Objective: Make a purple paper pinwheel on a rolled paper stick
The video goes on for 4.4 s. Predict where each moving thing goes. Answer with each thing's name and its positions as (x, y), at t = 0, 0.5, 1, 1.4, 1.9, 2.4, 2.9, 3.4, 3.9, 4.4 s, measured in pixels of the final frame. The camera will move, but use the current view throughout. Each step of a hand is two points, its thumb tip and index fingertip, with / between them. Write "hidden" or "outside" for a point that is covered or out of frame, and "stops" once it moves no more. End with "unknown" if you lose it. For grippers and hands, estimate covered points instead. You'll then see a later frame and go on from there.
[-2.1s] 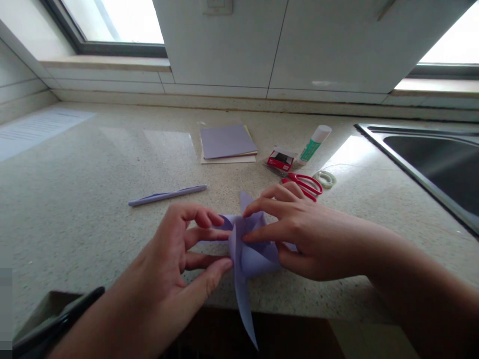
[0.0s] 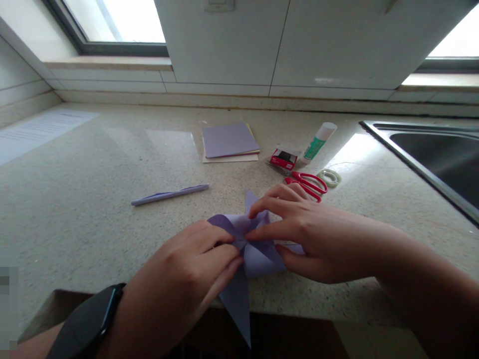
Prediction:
purple paper pinwheel sheet with diagonal cuts: (245, 247) (247, 249) (253, 242) (251, 228) (245, 219) (251, 201) (239, 188) (229, 185) (228, 185) (242, 198)
left hand: (234, 258)/(244, 258) (237, 260)/(246, 260) (223, 250)/(242, 239) (221, 214)/(221, 204) (225, 203)/(209, 179) outside/(275, 335) (269, 268)/(256, 197) (249, 218)/(249, 199) (245, 216)/(246, 191) (243, 209)/(243, 194)
right hand: (278, 252)/(249, 247) (280, 252)/(251, 251) (288, 236)/(257, 222) (306, 211)/(280, 212) (291, 224)/(282, 228) (293, 177)/(290, 183) (267, 214)/(262, 212) (256, 208)/(253, 206) (250, 204)/(255, 189) (267, 187)/(273, 177)

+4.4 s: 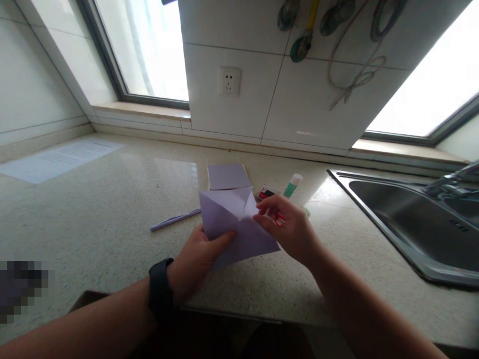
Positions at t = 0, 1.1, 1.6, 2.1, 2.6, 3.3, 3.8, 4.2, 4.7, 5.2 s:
left hand: (238, 231)/(238, 221) (238, 234)/(237, 220) (238, 233)/(237, 222) (238, 234)/(237, 222) (239, 234)/(238, 221) (234, 227)/(232, 214) (231, 225)/(229, 211) (232, 226)/(229, 211) (233, 228)/(231, 215) (235, 230)/(235, 218)
right hand: (254, 217)/(257, 211) (269, 214)/(265, 213) (268, 216)/(266, 216) (266, 219)/(265, 220) (265, 220)/(264, 222) (268, 218)/(266, 220) (268, 231)/(265, 231) stops

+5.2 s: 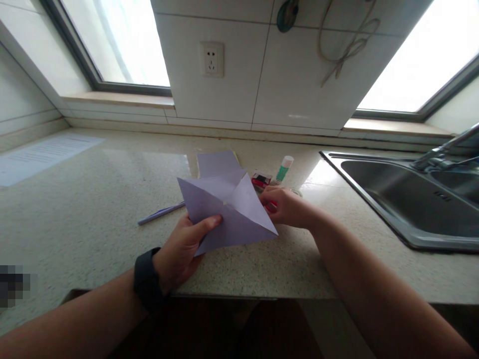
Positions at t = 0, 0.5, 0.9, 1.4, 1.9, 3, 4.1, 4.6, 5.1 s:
purple paper pinwheel sheet with diagonal cuts: (226, 208) (227, 209) (223, 208) (216, 207) (218, 205) (218, 202) (220, 205) stops
left hand: (223, 215)/(224, 204) (224, 216)/(225, 208) (221, 214)/(222, 205) (218, 209)/(219, 205) (222, 212)/(222, 201) (223, 214)/(216, 190) (227, 217)/(226, 201) (233, 222)/(226, 204) (228, 216)/(225, 200)
right hand: (258, 216)/(259, 214) (255, 213)/(264, 217) (258, 205)/(258, 205) (240, 231)/(237, 216) (231, 231)/(230, 226) (234, 214)/(228, 203) (234, 216)/(232, 208) (233, 220)/(231, 217) (241, 213)/(234, 208)

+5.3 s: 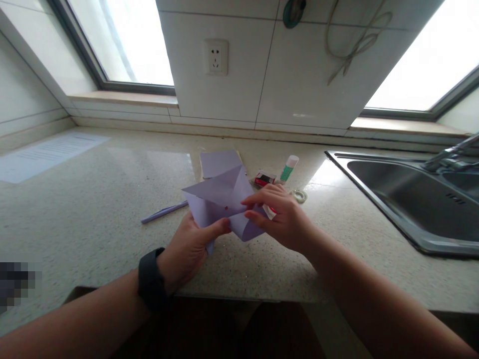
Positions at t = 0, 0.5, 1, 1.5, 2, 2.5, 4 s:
purple paper pinwheel sheet with diagonal cuts: (225, 206) (226, 208) (229, 213) (229, 214) (226, 209) (226, 211) (231, 219)
left hand: (234, 218)/(228, 198) (234, 220)/(229, 203) (233, 216)/(232, 206) (227, 215)/(227, 199) (221, 208)/(220, 194) (224, 211)/(224, 196) (233, 223)/(233, 205)
right hand: (245, 213)/(244, 206) (240, 215)/(244, 202) (230, 220)/(243, 215) (245, 200)/(254, 184) (256, 199)/(256, 185) (252, 215)/(248, 219) (237, 217)/(243, 217)

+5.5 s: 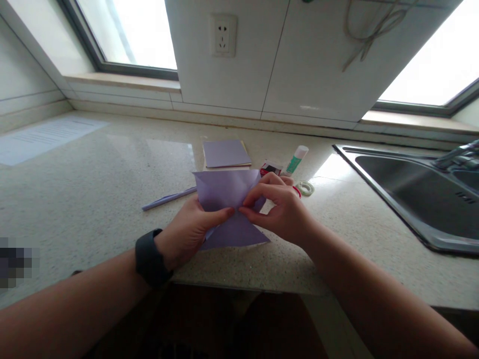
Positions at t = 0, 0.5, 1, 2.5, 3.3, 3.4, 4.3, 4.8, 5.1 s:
right hand: (241, 209)/(247, 208) (242, 208)/(247, 208) (248, 199)/(249, 200) (242, 212)/(238, 207) stops

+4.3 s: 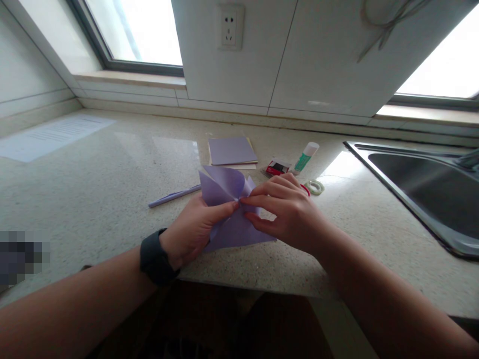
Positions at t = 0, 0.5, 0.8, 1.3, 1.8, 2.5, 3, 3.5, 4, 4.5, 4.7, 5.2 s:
purple paper pinwheel sheet with diagonal cuts: (236, 203) (236, 204) (237, 203) (239, 205) (239, 206) (241, 209) (242, 209) (242, 211) (242, 211) (241, 211) (239, 209) (237, 206)
right hand: (248, 213)/(243, 205) (247, 213)/(242, 206) (248, 212)/(243, 205) (255, 199)/(243, 192) (264, 186)/(263, 174) (270, 179)/(270, 179) (273, 181)/(270, 182) (272, 184)/(270, 186) (273, 183)/(270, 184) (267, 187)/(269, 190) (255, 204)/(254, 207) (248, 216)/(246, 214)

